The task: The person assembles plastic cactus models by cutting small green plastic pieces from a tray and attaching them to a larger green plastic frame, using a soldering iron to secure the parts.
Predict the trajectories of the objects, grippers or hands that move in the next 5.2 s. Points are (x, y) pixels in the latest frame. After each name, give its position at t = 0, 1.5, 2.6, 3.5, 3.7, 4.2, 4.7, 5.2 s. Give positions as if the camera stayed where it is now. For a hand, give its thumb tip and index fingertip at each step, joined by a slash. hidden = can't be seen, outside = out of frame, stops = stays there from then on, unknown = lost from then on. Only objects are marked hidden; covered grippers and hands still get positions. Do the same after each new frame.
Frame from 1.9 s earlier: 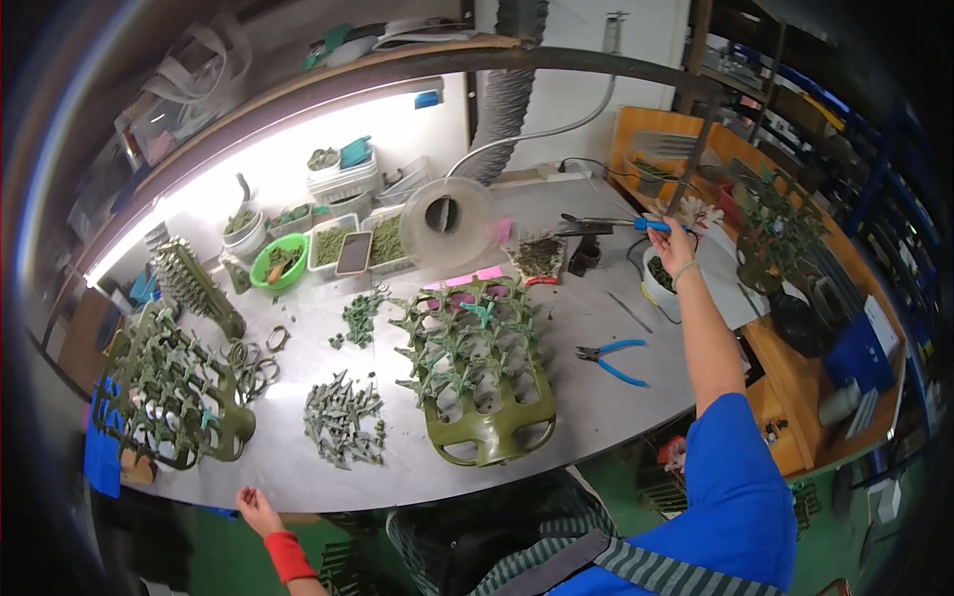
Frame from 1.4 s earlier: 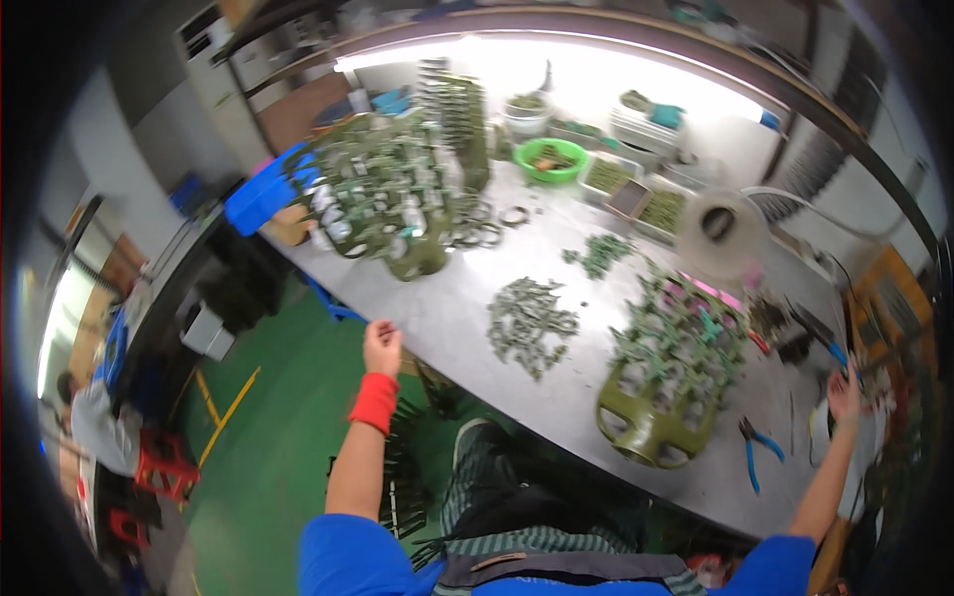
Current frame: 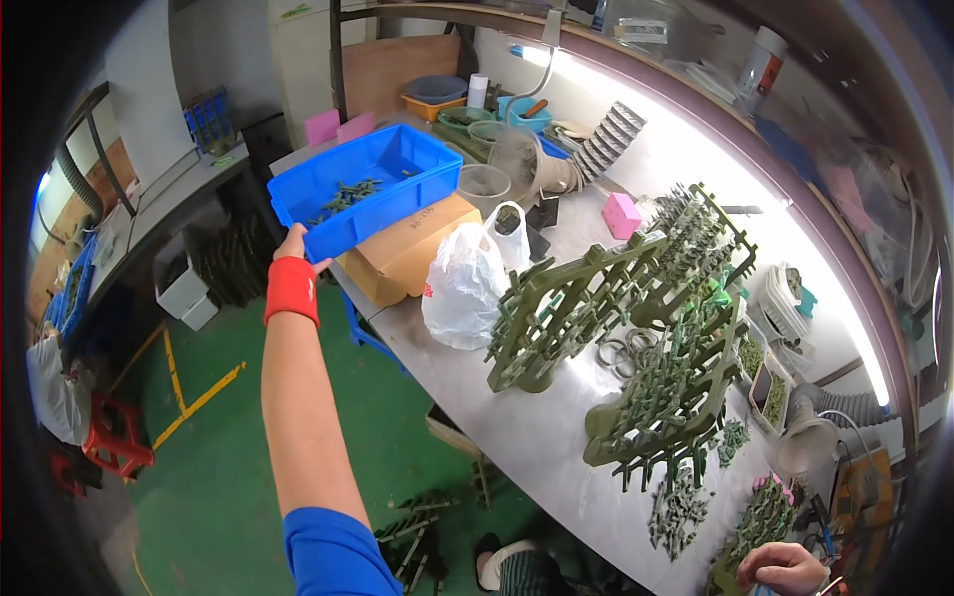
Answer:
blue-handled soldering iron: hidden hidden hidden (824, 534) (824, 534) (818, 519) (827, 555) outside
blue plastic tray: (365, 191) outside (395, 585) (404, 595) stops
green star-shaped piece: hidden hidden outside outside outside (741, 581) (765, 576) (763, 577)
left hand: (304, 224)/(310, 234) outside outside outside outside (732, 579)/(733, 569) (755, 575)/(763, 569) (756, 570)/(763, 566)
right hand: (758, 573)/(747, 569) (464, 580)/(437, 576) outside outside outside (831, 528)/(825, 529) (834, 572)/(831, 565) outside

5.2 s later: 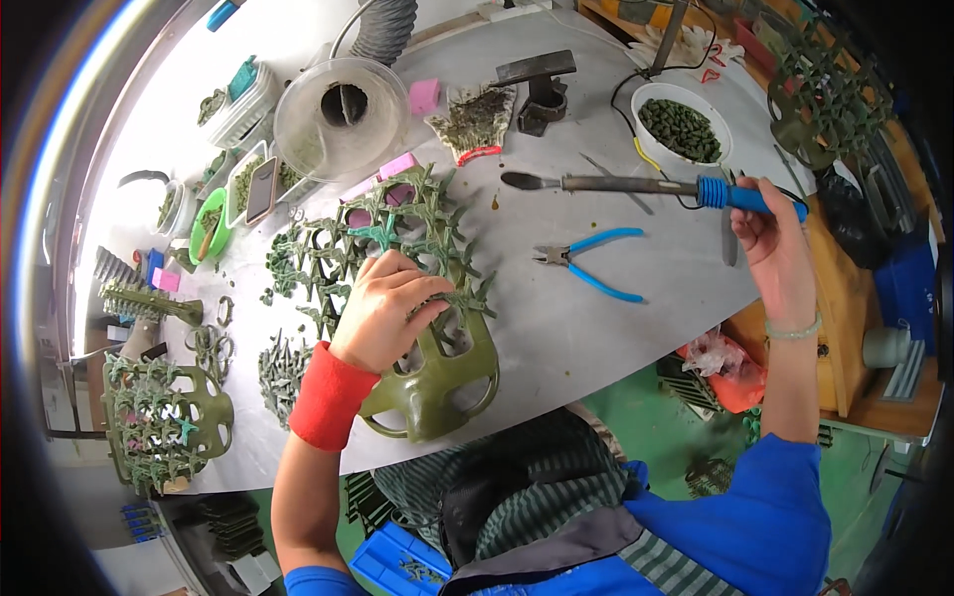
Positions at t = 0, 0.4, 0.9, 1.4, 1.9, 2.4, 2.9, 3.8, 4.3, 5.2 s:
blue-handled soldering iron: (701, 191) (671, 260) (620, 267) (612, 267) (682, 231) (616, 53) (602, 50) (653, 98) (674, 155) (696, 186)
left hand: (442, 309)/(448, 289) (439, 305)/(444, 285) (438, 304)/(441, 283) (439, 305)/(444, 283) (446, 302)/(450, 281) (405, 313)/(405, 291) (440, 310)/(450, 284) stops
right hand: (764, 187)/(744, 182) (735, 245)/(718, 245) (687, 247)/(669, 246) (677, 245)/(658, 245) (746, 215)/(728, 215) (659, 42)/(648, 45) (647, 39)/(636, 41) (708, 92)/(697, 92) (735, 146)/(717, 142) (754, 178)/(737, 176)

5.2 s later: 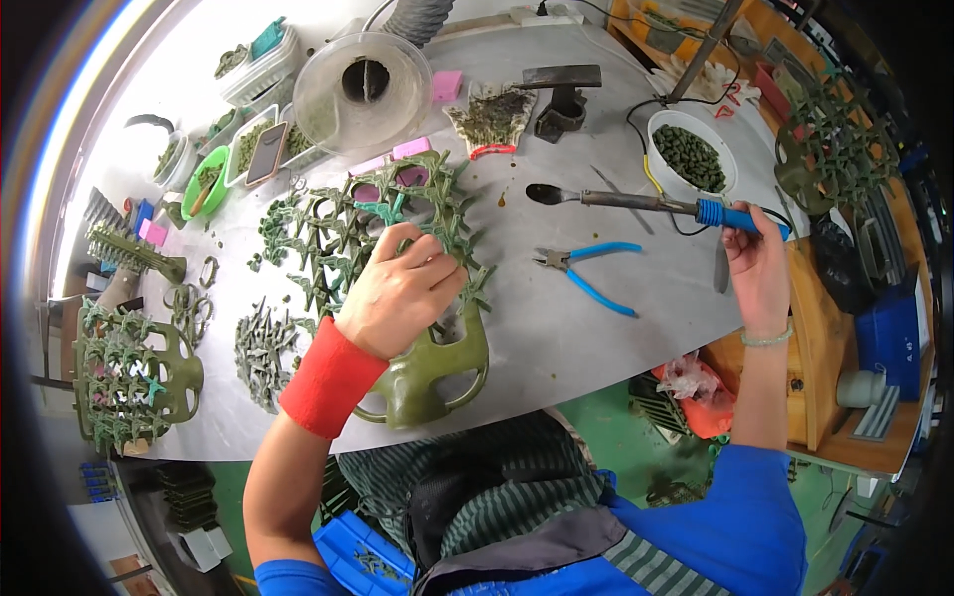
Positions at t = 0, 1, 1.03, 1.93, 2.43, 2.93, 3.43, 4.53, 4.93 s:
blue-handled soldering iron: (701, 212) (621, 262) (620, 262) (686, 169) (619, 80) stops
green frame filled with star pieces: (394, 286) (394, 286) (394, 286) (394, 286) (394, 286) (383, 279) (480, 317) outside (644, 594)
left hand: (439, 293)/(453, 277) (439, 290)/(448, 273) (439, 291)/(448, 274) (399, 272)/(410, 244) (342, 406)/(345, 381) (366, 402)/(352, 365) (374, 395)/(369, 367) (569, 445)/(585, 435) (495, 401)/(510, 395)
right hand: (757, 211)/(740, 208) (686, 244)/(669, 246) (684, 243)/(667, 245) (743, 166)/(726, 164) (659, 72)/(652, 76) (597, 58)/(586, 75) (658, 231)/(635, 191) outside outside

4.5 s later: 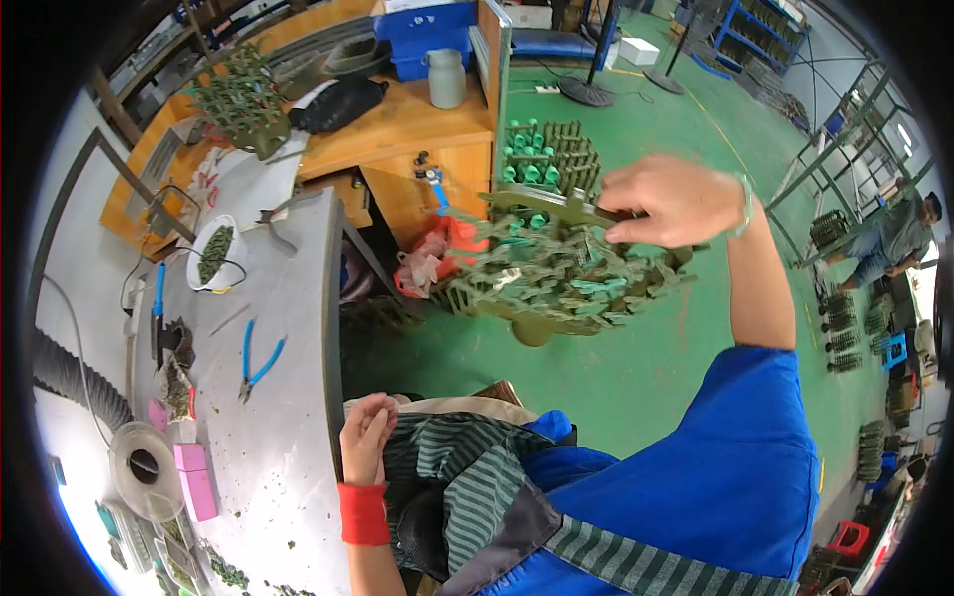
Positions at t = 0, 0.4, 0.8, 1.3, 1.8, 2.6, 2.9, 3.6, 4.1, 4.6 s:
green frame filled with star pieces: (563, 268) (633, 324) (633, 331) (635, 334) (609, 318) hidden hidden hidden hidden hidden
green frame partly filled with star pieces: (241, 98) (241, 98) (241, 98) (241, 98) (241, 98) (244, 90) (239, 95) (161, 151) (146, 407) (180, 499)
left hand: (385, 414)/(382, 397) (350, 464)/(354, 450) (340, 478)/(333, 460) (348, 482)/(334, 467) (380, 425)/(367, 408) (153, 264)/(144, 261) (197, 356)/(184, 332) (243, 392)/(213, 372) (263, 480)/(240, 463) (301, 523)/(266, 517)
right hand: (613, 240)/(635, 220) (654, 322)/(664, 326) (647, 338)/(648, 339) (644, 344)/(648, 340) (549, 269)/(536, 266) (290, 126)/(298, 122) (282, 127)/(287, 128) (257, 167)/(258, 173) (256, 363)/(258, 364) (260, 417)/(265, 423)

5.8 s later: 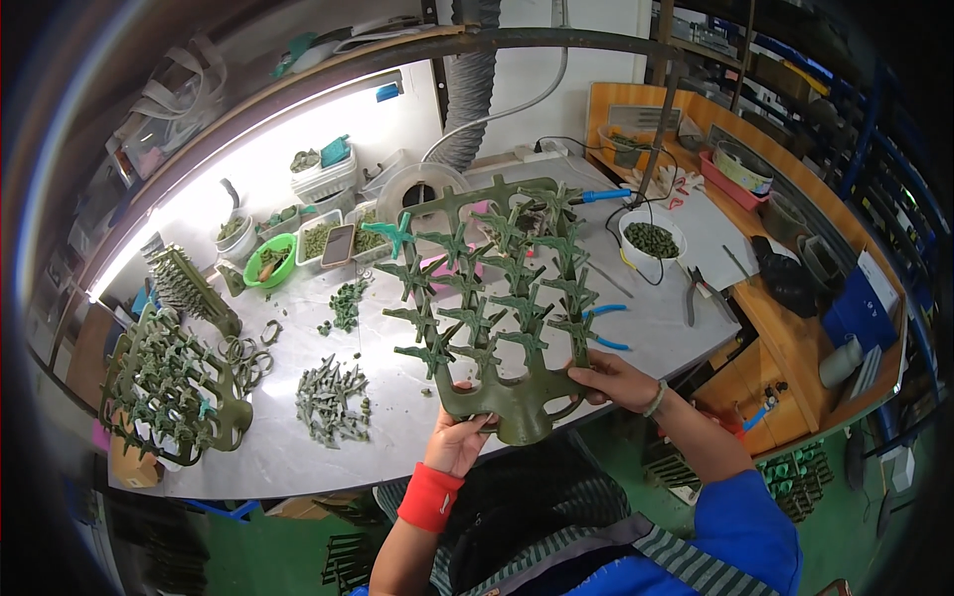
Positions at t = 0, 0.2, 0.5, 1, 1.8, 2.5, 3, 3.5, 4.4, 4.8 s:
green frame partly filled with star pieces: (496, 305) (494, 307) (500, 306) (501, 302) (471, 346) (463, 332) (460, 341) stops
blue-handled cutting pliers: (599, 325) (599, 325) (599, 325) (599, 325) (599, 325) (599, 325) (588, 327) (612, 323) (547, 411) (495, 473)
left hand: (481, 421)/(467, 384) (480, 427)/(465, 387) (529, 458)/(499, 395) (575, 425)/(560, 377) (431, 452)/(422, 450) (442, 420)/(446, 405) (432, 431)/(438, 418) (297, 426)/(300, 423) outside outside
right hand: (573, 372)/(563, 370) (574, 372)/(561, 369) (569, 365)/(548, 372) (579, 386)/(556, 377) (553, 389)/(532, 385) (535, 368)/(518, 373) (611, 350)/(605, 312) (616, 310)/(617, 292) (409, 522)/(426, 516) (412, 581)/(404, 583)

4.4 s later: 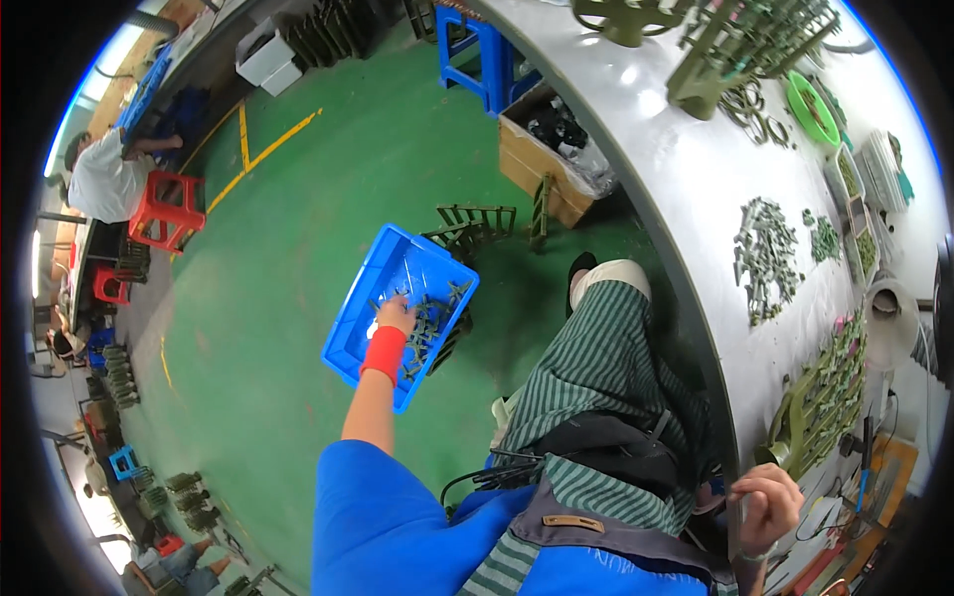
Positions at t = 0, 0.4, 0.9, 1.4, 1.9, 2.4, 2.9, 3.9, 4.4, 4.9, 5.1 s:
small bunch of green star-shaped pieces: hidden hidden hidden (402, 298) (395, 299) (435, 331) (444, 308) (541, 362) (527, 376) (544, 337) (576, 332)
green star-shaped piece: hidden hidden hidden hidden hidden hidden hidden hidden (387, 346) (495, 338) (525, 346)
left hand: (406, 306)/(400, 299) (431, 313)/(417, 302) (461, 294)/(454, 278) (414, 296)/(396, 286) (403, 300)/(390, 290) (436, 335)/(434, 316) (448, 312)/(444, 305) (405, 350)/(398, 342) (390, 352)/(380, 348) (496, 355)/(486, 324) (516, 355)/(517, 329)
right hand: (757, 486)/(746, 484) (624, 449)/(623, 445) (603, 426)/(599, 423) (596, 416)/(590, 417) (584, 414)/(583, 411) (581, 411)/(578, 408) (576, 407)/(572, 405) (523, 380)/(522, 355) (516, 390)/(513, 373) (516, 341)/(519, 321) (548, 328)/(542, 326)

